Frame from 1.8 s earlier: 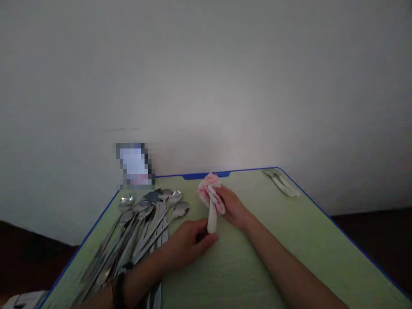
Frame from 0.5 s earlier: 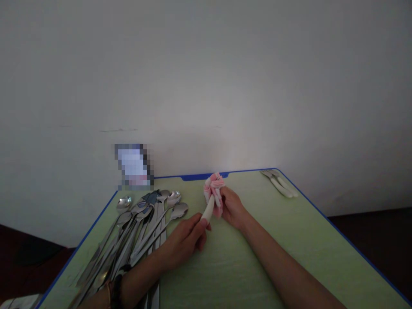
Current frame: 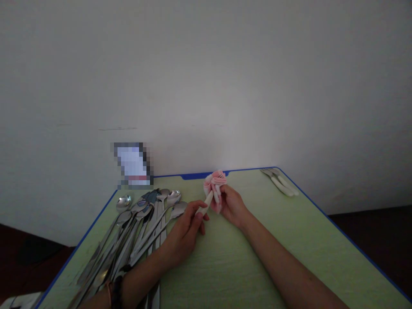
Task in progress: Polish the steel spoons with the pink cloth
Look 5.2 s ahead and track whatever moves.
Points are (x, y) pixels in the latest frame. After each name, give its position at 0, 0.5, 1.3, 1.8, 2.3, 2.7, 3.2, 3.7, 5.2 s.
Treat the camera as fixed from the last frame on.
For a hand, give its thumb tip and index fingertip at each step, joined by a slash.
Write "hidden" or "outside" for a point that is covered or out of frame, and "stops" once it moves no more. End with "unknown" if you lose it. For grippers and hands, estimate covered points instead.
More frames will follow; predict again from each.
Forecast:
white-handled steel fork: (210, 197) (212, 196) (214, 204) (212, 204) (210, 205) (210, 206) (216, 205) (211, 208) (210, 208)
left hand: (201, 212)/(206, 208) (206, 222)/(211, 219) (211, 240)/(225, 227) (212, 240)/(226, 228) (212, 241)/(226, 227) (210, 238)/(225, 217) (208, 238)/(225, 229) (215, 249)/(230, 235) (211, 242)/(226, 236)
right hand: (217, 189)/(216, 186) (219, 182)/(218, 180) (218, 183)/(215, 179) (216, 180)/(212, 178) (212, 184)/(210, 179) (213, 194)/(209, 187) (218, 178)/(213, 179) (214, 181)/(213, 179) (210, 183)/(206, 185)

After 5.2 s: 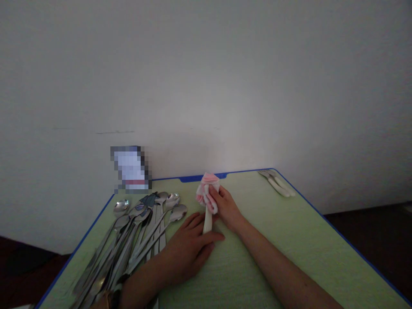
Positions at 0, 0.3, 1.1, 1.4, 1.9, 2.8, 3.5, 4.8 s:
pink and white cloth: (207, 191) (211, 186) (207, 191) (207, 190) (209, 193) (211, 194) (212, 195) (214, 196)
right hand: (209, 185)/(205, 187) (213, 181)/(210, 186) (207, 193)/(205, 194) (206, 190)/(206, 184) (206, 190)/(205, 189) (209, 193)/(207, 191) (207, 190)/(206, 193) (211, 184)/(210, 196)

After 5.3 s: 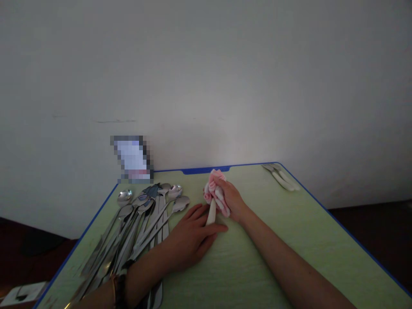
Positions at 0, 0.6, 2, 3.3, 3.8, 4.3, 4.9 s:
right hand: (213, 177)/(211, 188) (215, 177)/(213, 188) (212, 192)/(210, 183) (209, 183)/(210, 189) (209, 188)/(209, 186) stops

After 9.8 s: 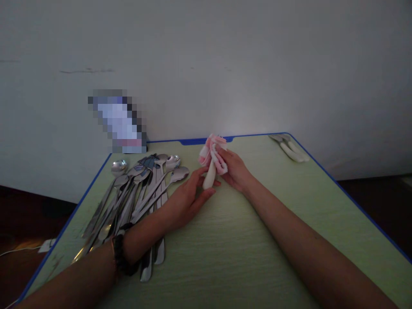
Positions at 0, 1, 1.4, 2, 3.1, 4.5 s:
pink and white cloth: (213, 153) (212, 154) (214, 147) (213, 149) (218, 152) (205, 157)
white-handled steel fork: (212, 167) (212, 168) (211, 159) (211, 159) (213, 164) (204, 158)
left hand: (213, 189)/(213, 169) (214, 191)/(219, 189) (208, 177)/(217, 183) (210, 179)/(217, 184) (213, 182)/(219, 196) (205, 172)/(209, 187)
right hand: (215, 145)/(210, 152) (213, 146)/(210, 155) (217, 138)/(211, 146) (215, 140)/(209, 148) (221, 141)/(213, 151) (206, 161)/(199, 156)

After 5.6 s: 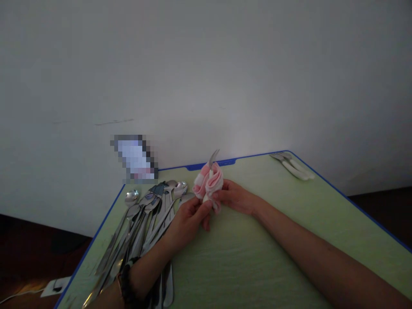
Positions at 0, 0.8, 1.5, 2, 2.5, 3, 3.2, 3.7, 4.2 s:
pink and white cloth: (209, 182) (209, 179) (213, 177) (211, 180) (213, 176) (218, 174) (220, 174) (214, 178) (214, 177)
white-handled steel fork: (207, 183) (208, 183) (214, 191) (209, 189) (212, 190) (216, 194) (215, 196) (211, 200) (210, 199)
left hand: (212, 200)/(211, 213) (212, 200)/(213, 209) (216, 210)/(209, 226) (214, 201)/(211, 211) (216, 209)/(211, 223) (220, 219)/(215, 222) (217, 221)/(215, 221) (216, 208)/(219, 213) (214, 205)/(216, 212)
right hand: (211, 195)/(206, 194) (211, 188)/(210, 191) (214, 174)/(213, 180) (212, 179)/(212, 185) (214, 171)/(214, 178) (218, 167)/(215, 170) (218, 169)/(216, 172) (213, 176)/(210, 183) (215, 175)/(208, 181)

